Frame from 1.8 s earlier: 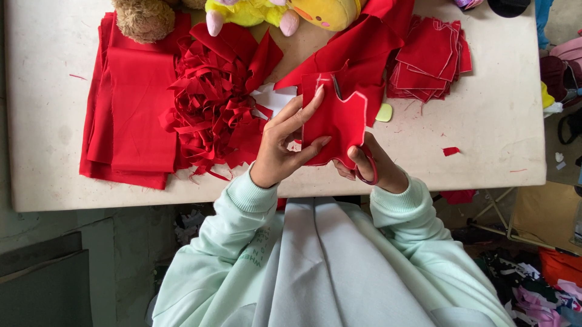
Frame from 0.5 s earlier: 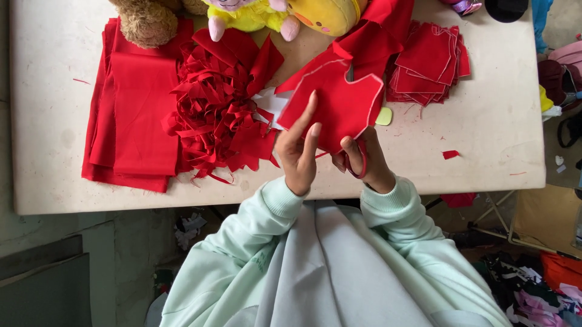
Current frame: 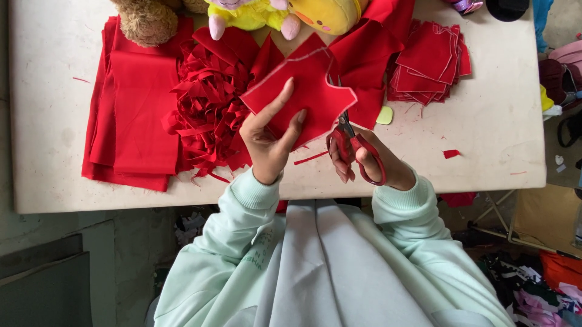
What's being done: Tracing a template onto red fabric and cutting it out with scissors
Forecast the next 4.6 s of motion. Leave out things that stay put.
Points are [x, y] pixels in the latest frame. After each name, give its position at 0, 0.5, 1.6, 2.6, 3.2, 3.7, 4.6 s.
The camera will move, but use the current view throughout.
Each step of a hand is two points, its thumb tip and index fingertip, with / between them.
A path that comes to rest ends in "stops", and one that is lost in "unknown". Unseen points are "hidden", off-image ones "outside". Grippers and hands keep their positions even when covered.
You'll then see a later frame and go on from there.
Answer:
red fabric piece with white chalk outline: [302, 96] [308, 109] [298, 107] [323, 81] [289, 65] [293, 80] [282, 73]
red-handled scissors: [346, 129] [356, 128] [357, 123] [346, 112] [336, 129] [342, 128] [349, 133]
left hand: [307, 111]/[289, 84] [312, 122]/[301, 95] [298, 121]/[293, 92] [291, 110]/[290, 91] [303, 90]/[287, 65] [308, 100]/[293, 82] [303, 103]/[288, 77]
right hand: [361, 155]/[331, 157] [374, 150]/[332, 152] [358, 150]/[346, 147] [338, 120]/[330, 127] [326, 147]/[329, 153] [344, 152]/[324, 154] [350, 161]/[342, 154]

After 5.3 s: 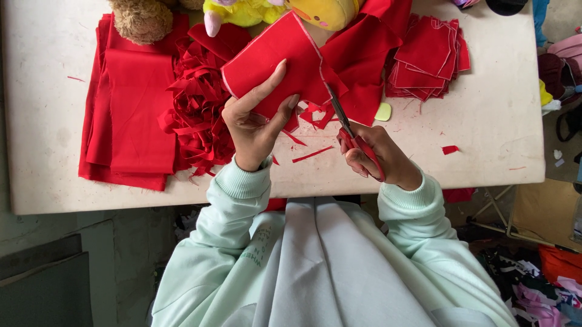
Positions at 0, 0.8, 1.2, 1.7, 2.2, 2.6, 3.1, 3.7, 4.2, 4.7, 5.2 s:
red fabric piece with white chalk outline: [276, 65] [285, 73] [284, 71] [285, 68] [292, 75] [291, 73] [297, 80] [304, 85] [302, 81] [303, 83] [298, 79]
left hand: [299, 97]/[282, 67] [307, 106]/[289, 73] [307, 104]/[285, 71] [305, 101]/[284, 65] [314, 107]/[294, 70] [311, 102]/[287, 66] [316, 109]/[294, 72] [323, 111]/[300, 77] [322, 108]/[295, 74] [322, 114]/[299, 81] [320, 114]/[298, 76]
right hand: [346, 153]/[342, 153] [350, 159]/[339, 154] [344, 155]/[339, 155] [350, 154]/[340, 152] [350, 155]/[335, 153] [343, 152]/[334, 152] [351, 154]/[335, 149] [352, 149]/[327, 143] [347, 143]/[328, 142] [350, 142]/[329, 137] [350, 150]/[340, 146]

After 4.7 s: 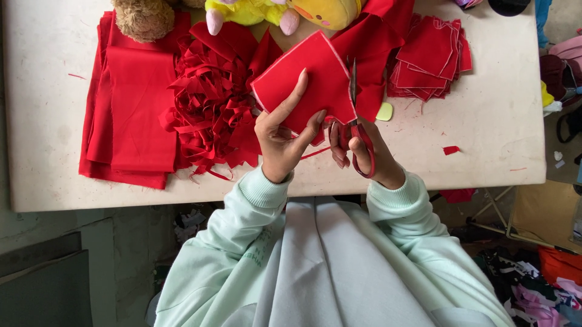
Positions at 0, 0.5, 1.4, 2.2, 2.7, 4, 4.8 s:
right hand: [351, 142]/[330, 137] [352, 150]/[341, 146] [361, 152]/[349, 145] [354, 152]/[345, 146] [348, 146]/[343, 147] [356, 153]/[343, 141] [353, 144]/[349, 142]

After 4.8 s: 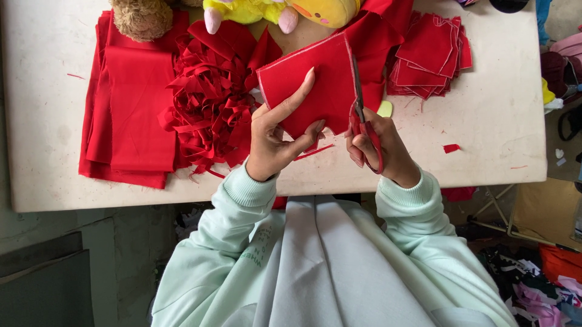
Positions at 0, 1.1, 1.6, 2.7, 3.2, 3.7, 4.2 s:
red fabric piece with white chalk outline: [310, 86] [314, 88] [313, 89] [316, 91] [320, 95] stops
left hand: [322, 122]/[310, 81] [326, 123]/[316, 81] [324, 125]/[313, 83] [330, 129]/[319, 86] [331, 133]/[321, 90] stops

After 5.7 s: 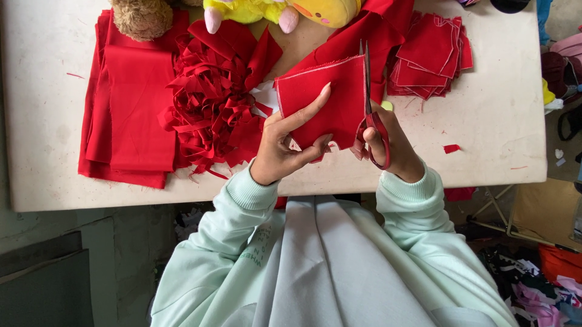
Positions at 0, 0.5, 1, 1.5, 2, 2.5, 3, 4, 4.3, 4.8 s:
red fabric piece with white chalk outline: [324, 104] [323, 103] [322, 107] [314, 142] [319, 94] [285, 68] [286, 68] [284, 67] [286, 67] [290, 71]
red-handled scissors: [368, 107] [368, 107] [374, 102] [378, 90] [395, 82] [342, 124] [342, 125] [341, 122] [339, 120] [342, 118]
left hand: [334, 139]/[328, 95] [331, 137]/[325, 93] [325, 137]/[324, 97] [311, 141]/[325, 125] [329, 141]/[288, 95] [315, 100]/[286, 69] [323, 103]/[293, 73] [323, 99]/[287, 68] [324, 99]/[287, 67] [327, 104]/[294, 73]
right hand: [368, 134]/[349, 130] [369, 135]/[349, 130] [369, 126]/[359, 132] [335, 129]/[347, 116] [333, 96]/[357, 87] [342, 156]/[322, 136] [341, 160]/[330, 141] [335, 157]/[331, 145] [334, 156]/[328, 143] [338, 153]/[330, 140]

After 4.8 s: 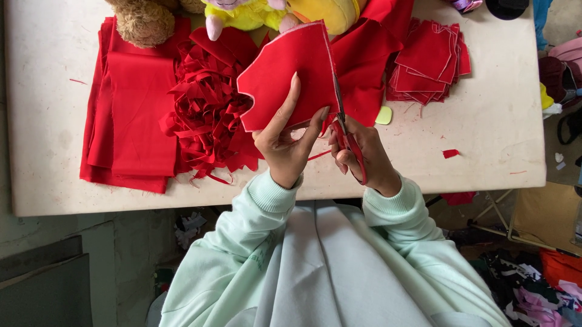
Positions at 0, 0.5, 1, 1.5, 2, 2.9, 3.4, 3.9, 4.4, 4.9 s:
red fabric piece with white chalk outline: [290, 78] [288, 76] [293, 78] [293, 77] [299, 81] [301, 85] [301, 86] [305, 90] stops
red-handled scissors: [342, 124] [342, 122] [342, 121] [342, 120] [347, 118] [350, 115] [350, 114] [352, 112] [352, 111] [354, 107]
left hand: [327, 110]/[294, 80] [326, 109]/[291, 78] [328, 110]/[295, 78] [328, 109]/[295, 77] [333, 115]/[302, 82] [333, 119]/[306, 87] [335, 119]/[308, 87] [338, 123]/[312, 90] [337, 122]/[311, 89] [338, 127]/[315, 96]
right hand: [338, 159]/[330, 145] [334, 151]/[331, 146] [337, 153]/[328, 142] [333, 149]/[328, 143] [341, 147]/[331, 137] [345, 141]/[335, 136] [337, 137]/[334, 139] [347, 138]/[334, 134] [343, 133]/[337, 136] [347, 130]/[337, 131]

